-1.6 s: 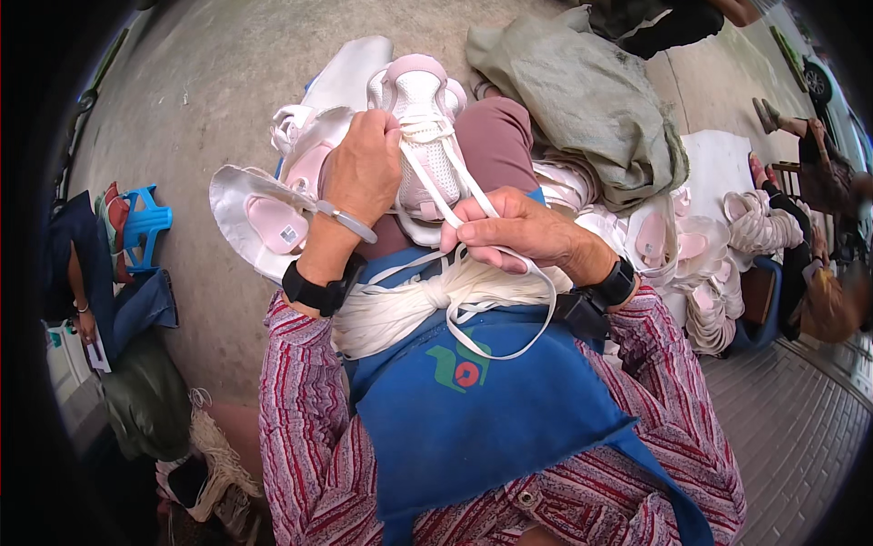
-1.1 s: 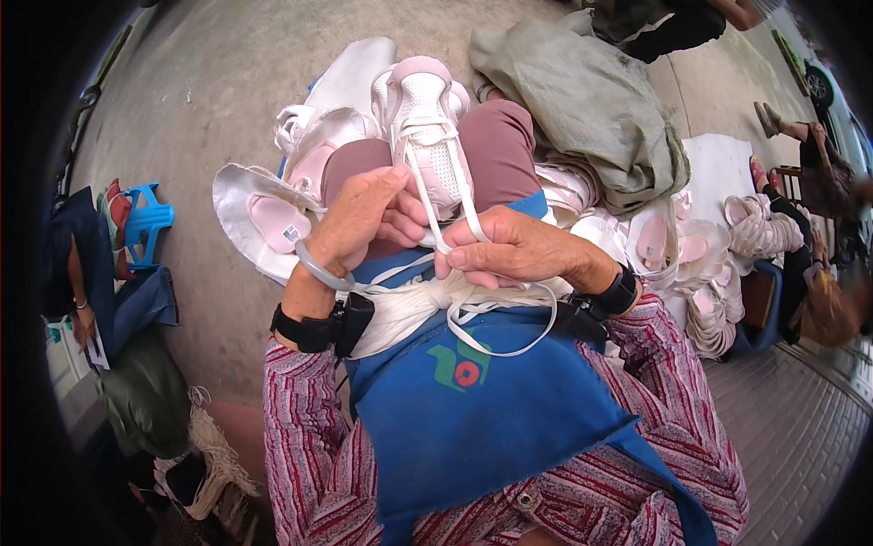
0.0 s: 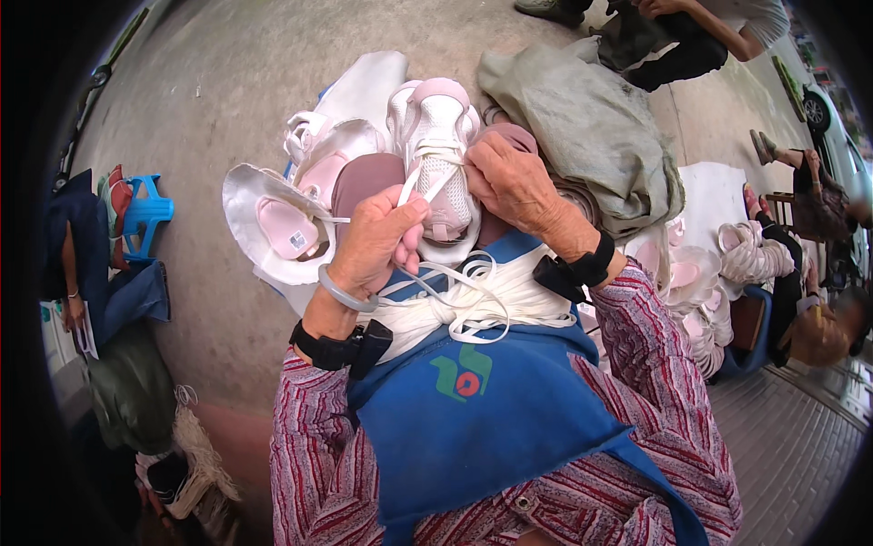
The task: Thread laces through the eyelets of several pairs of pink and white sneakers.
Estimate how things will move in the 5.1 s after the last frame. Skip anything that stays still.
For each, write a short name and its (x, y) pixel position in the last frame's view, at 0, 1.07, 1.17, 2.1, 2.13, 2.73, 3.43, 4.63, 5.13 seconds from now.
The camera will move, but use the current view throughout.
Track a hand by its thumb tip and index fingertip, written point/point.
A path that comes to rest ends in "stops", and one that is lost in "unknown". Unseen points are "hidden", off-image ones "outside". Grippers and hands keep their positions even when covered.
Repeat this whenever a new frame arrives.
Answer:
flat white shoelace: (426, 175) (433, 168) (432, 166) (433, 152) (432, 152) (428, 169) (454, 179) (439, 165) (441, 162)
left hand: (426, 201)/(429, 214) (420, 187)/(415, 154) (422, 189)/(416, 157) (427, 183)/(416, 149) (427, 184)/(417, 151) (409, 220)/(404, 231) (530, 299)/(506, 301) (264, 254)/(282, 285) (138, 285)/(141, 262)
right hand: (472, 169)/(476, 160) (451, 195)/(444, 152) (451, 196)/(442, 153) (461, 166)/(462, 158) (463, 166)/(464, 157) (473, 180)/(473, 164) (470, 204)/(456, 220) (495, 189)/(481, 204) (531, 171)/(524, 189)

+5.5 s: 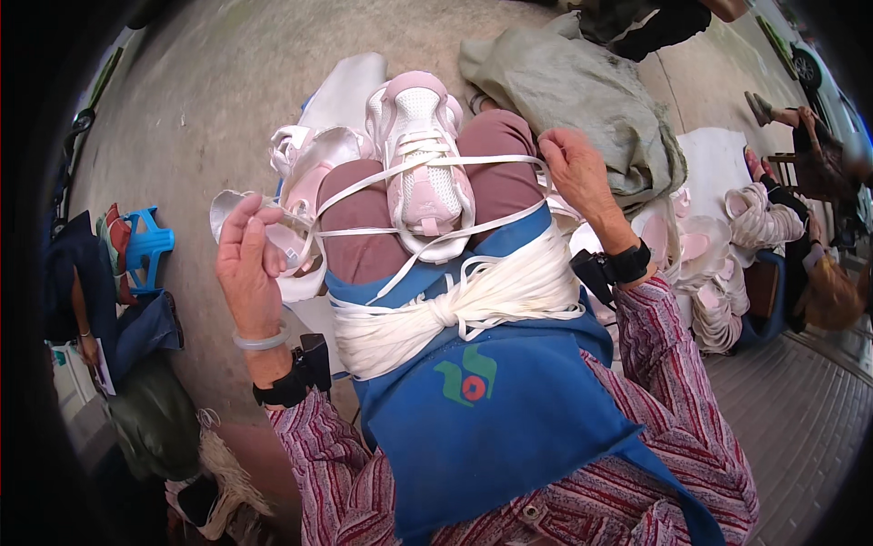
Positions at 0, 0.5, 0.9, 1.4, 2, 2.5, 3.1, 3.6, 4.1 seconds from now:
left hand: (249, 224)/(251, 199) (368, 205)/(377, 210) (365, 208)/(379, 218) (367, 207)/(383, 210) (369, 193)/(370, 185) (376, 185)/(375, 182) (378, 167)/(383, 167) (389, 172)/(384, 166) (398, 195)/(379, 158)
right hand: (540, 145)/(541, 145) (491, 204)/(489, 193) (498, 229)/(498, 220) (514, 204)/(509, 187) (525, 192)/(527, 186) (491, 198)/(490, 190) (468, 162)/(470, 158) (457, 166)/(462, 162) (456, 188)/(472, 160)

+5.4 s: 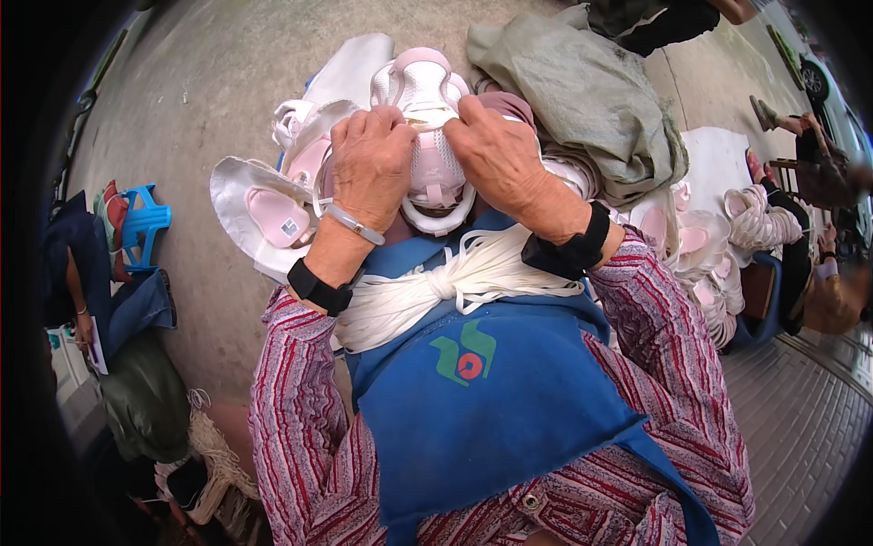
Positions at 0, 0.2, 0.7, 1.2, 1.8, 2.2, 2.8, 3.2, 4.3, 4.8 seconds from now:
left hand: (407, 142)/(410, 134) (413, 152)/(414, 143) (442, 225)/(445, 216) (436, 193)/(442, 183) (401, 152)/(396, 147) (407, 151)/(404, 145) (410, 146)/(408, 140) (411, 145)/(408, 139) (413, 138)/(408, 131) (464, 158)/(467, 146)
right hand: (463, 142)/(460, 135) (462, 146)/(460, 139) (461, 201)/(463, 196) (474, 227)/(474, 225) (467, 187)/(459, 176) (461, 171)/(455, 160) (446, 140)/(449, 133) (446, 140)/(449, 135) (444, 145)/(446, 137) (493, 142)/(486, 138)

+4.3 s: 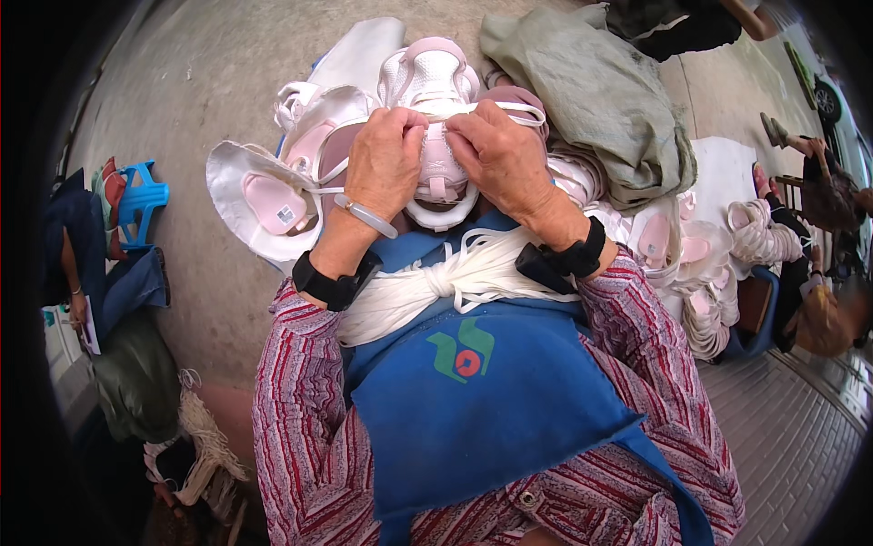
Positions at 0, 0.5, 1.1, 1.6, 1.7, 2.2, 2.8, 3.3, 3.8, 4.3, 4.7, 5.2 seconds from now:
left hand: (421, 128)/(416, 120) (473, 153)/(477, 141) (579, 271)/(576, 268) (413, 133)/(394, 133) (421, 127)/(397, 131) (411, 134)/(402, 138) (425, 129)/(422, 123) (424, 130)/(419, 127) (421, 130)/(418, 126) (419, 133)/(419, 121) (423, 129)/(423, 120) (420, 133)/(423, 127)
right hand: (453, 137)/(456, 130) (505, 139)/(498, 135) (480, 153)/(479, 146) (451, 145)/(464, 131) (452, 143)/(465, 131) (485, 133)/(488, 137) (464, 129)/(461, 120) (455, 134)/(463, 130) (455, 135)/(456, 131) (454, 131)/(458, 126) stops

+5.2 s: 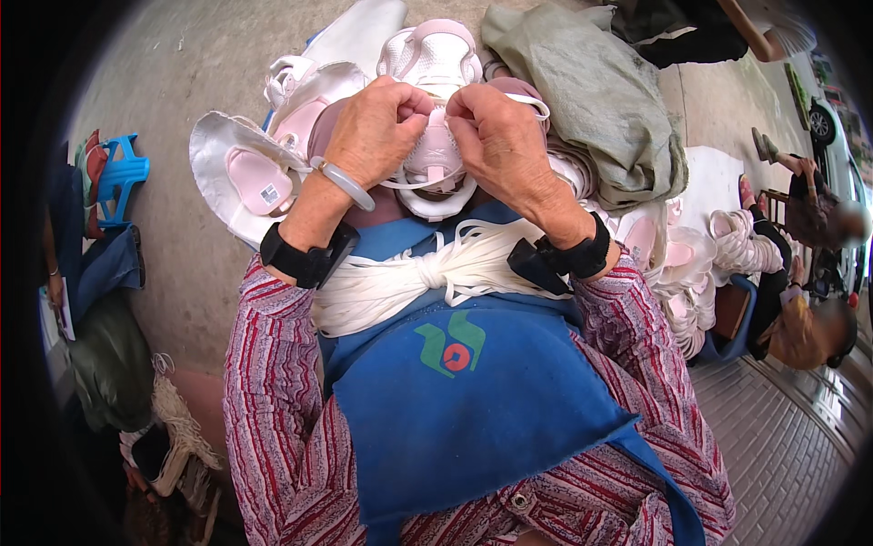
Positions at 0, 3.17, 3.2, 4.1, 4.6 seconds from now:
left hand: (422, 115)/(426, 109) (430, 105)/(419, 92) (429, 104)/(418, 90) (422, 125)/(399, 121) (434, 122)/(426, 110)
right hand: (459, 119)/(457, 110) (475, 99)/(482, 108) (475, 99)/(483, 109) (469, 123)/(473, 119) (480, 124)/(475, 128)

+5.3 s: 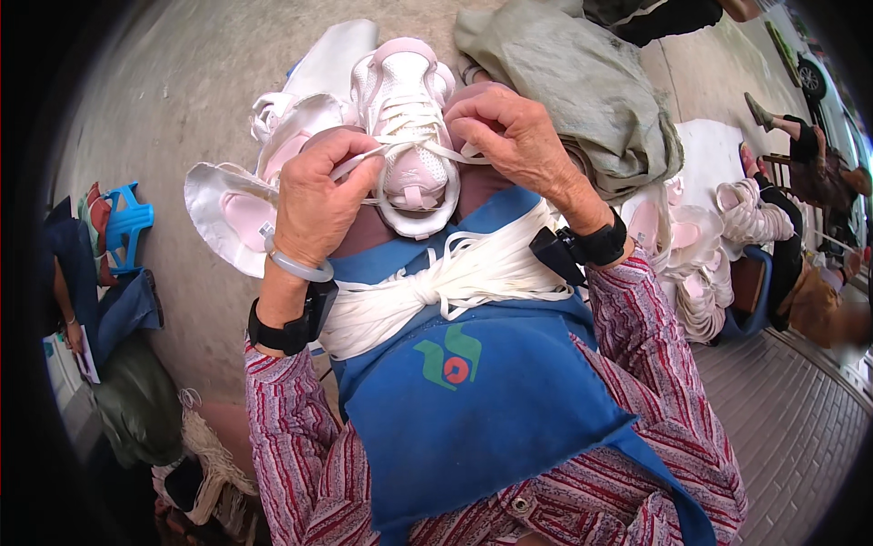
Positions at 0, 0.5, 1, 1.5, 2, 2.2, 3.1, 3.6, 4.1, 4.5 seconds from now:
left hand: (381, 163)/(379, 155) (383, 161)/(382, 152) (387, 142)/(399, 124) (368, 144)/(367, 119) (285, 145)/(287, 134) (219, 166)/(216, 155) (372, 151)/(369, 140) (399, 127)/(396, 123) (390, 124)/(367, 135) (361, 154)/(352, 159)
right hand: (459, 126)/(453, 123) (432, 140)/(429, 133) (433, 137)/(421, 127) (435, 135)/(432, 136) (434, 135)/(435, 137) (426, 141)/(428, 134) (477, 159)/(477, 152) (434, 157)/(424, 133) (444, 156)/(451, 131) (474, 156)/(473, 145)

